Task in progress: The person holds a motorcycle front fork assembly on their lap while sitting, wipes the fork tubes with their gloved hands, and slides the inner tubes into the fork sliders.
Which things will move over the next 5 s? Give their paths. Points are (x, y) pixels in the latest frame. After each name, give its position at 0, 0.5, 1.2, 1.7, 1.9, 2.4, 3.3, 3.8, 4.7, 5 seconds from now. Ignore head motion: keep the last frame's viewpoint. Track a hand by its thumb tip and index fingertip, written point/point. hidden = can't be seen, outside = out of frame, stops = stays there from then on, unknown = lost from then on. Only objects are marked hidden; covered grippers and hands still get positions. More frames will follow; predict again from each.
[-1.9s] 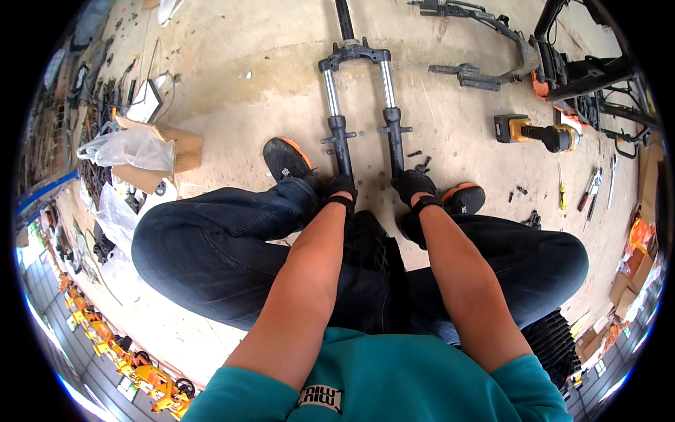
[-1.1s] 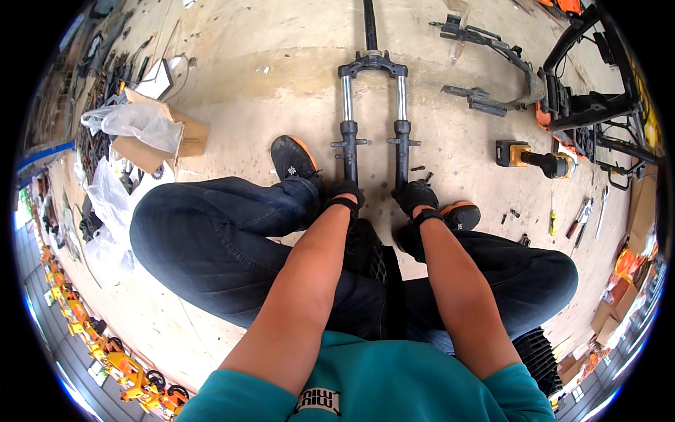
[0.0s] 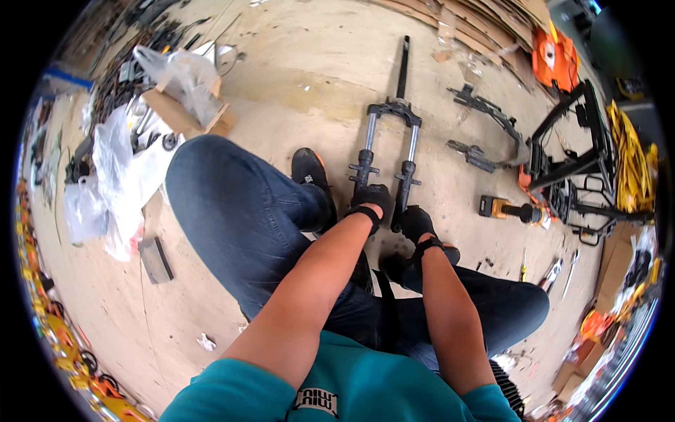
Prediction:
left hand: (381, 198)/(378, 199) (388, 202)/(387, 202) (348, 167)/(347, 174) (354, 179)/(350, 185) (360, 182)/(355, 189) (358, 198)/(350, 194) (349, 216)/(345, 210) stops
right hand: (401, 219)/(405, 220) (398, 219)/(405, 222) (397, 217)/(404, 218) (397, 219)/(402, 218) (397, 221)/(401, 219) (393, 220)/(397, 227) stops

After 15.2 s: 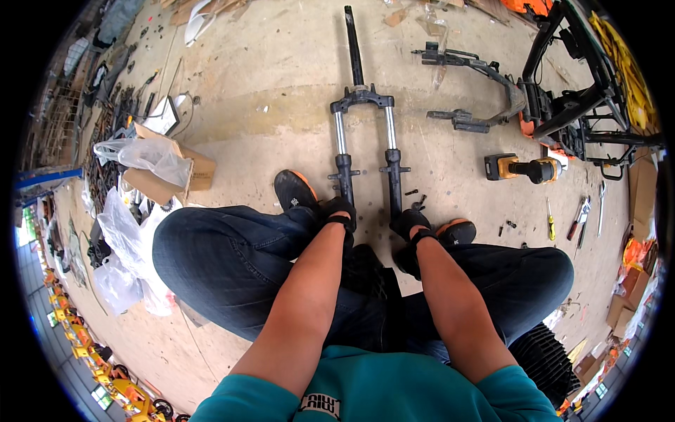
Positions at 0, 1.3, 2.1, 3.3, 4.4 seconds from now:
right hand: (392, 221)/(403, 222) (351, 235)/(352, 234) (379, 214)/(391, 215) (384, 218)/(396, 212) (385, 211)/(397, 214)

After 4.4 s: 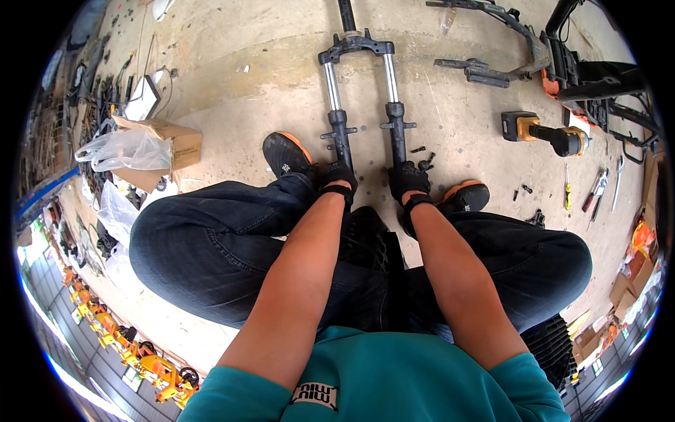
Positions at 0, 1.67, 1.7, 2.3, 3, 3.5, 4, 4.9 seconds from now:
right hand: (389, 170)/(403, 171) (393, 171)/(405, 171) (393, 171)/(405, 171) (392, 171)/(404, 171) (391, 168)/(405, 167) (391, 170)/(405, 168) (372, 171)/(386, 171) (333, 174)/(347, 168)

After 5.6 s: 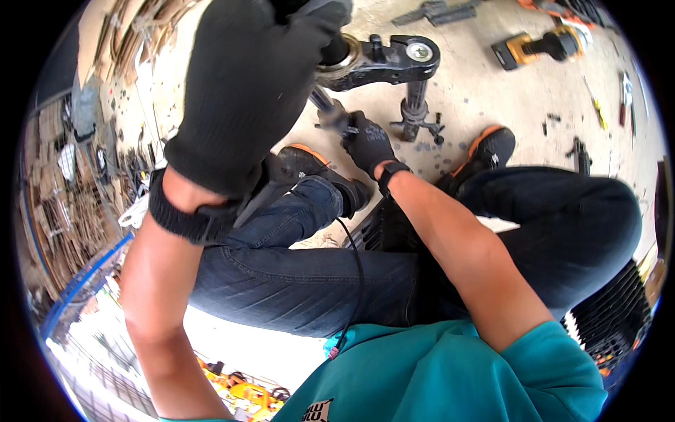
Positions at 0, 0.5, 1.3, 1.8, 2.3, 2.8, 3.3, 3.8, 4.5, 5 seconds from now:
black and silver motorcycle front fork assembly: (369, 65) (380, 86) (383, 117) (363, 109) (367, 110) (319, 145) (309, 132) (280, 126) (263, 108) (282, 101)
left hand: (343, 0)/outside (379, 75)/(350, 33) (384, 179)/(352, 137) (360, 147)/(339, 108) (415, 118)/(404, 80) (329, 221)/(320, 137) (309, 184)/(297, 131) (277, 163)/(288, 157) (256, 143)/(264, 117) (266, 186)/(262, 133)
right hand: (346, 140)/(351, 122) (400, 177)/(408, 162) (414, 154)/(411, 128) (406, 149)/(404, 126) (377, 159)/(391, 133) (353, 187)/(363, 159) (353, 179)/(351, 153) (328, 172)/(332, 152) (368, 107)/(380, 72) (329, 104)/(343, 88)

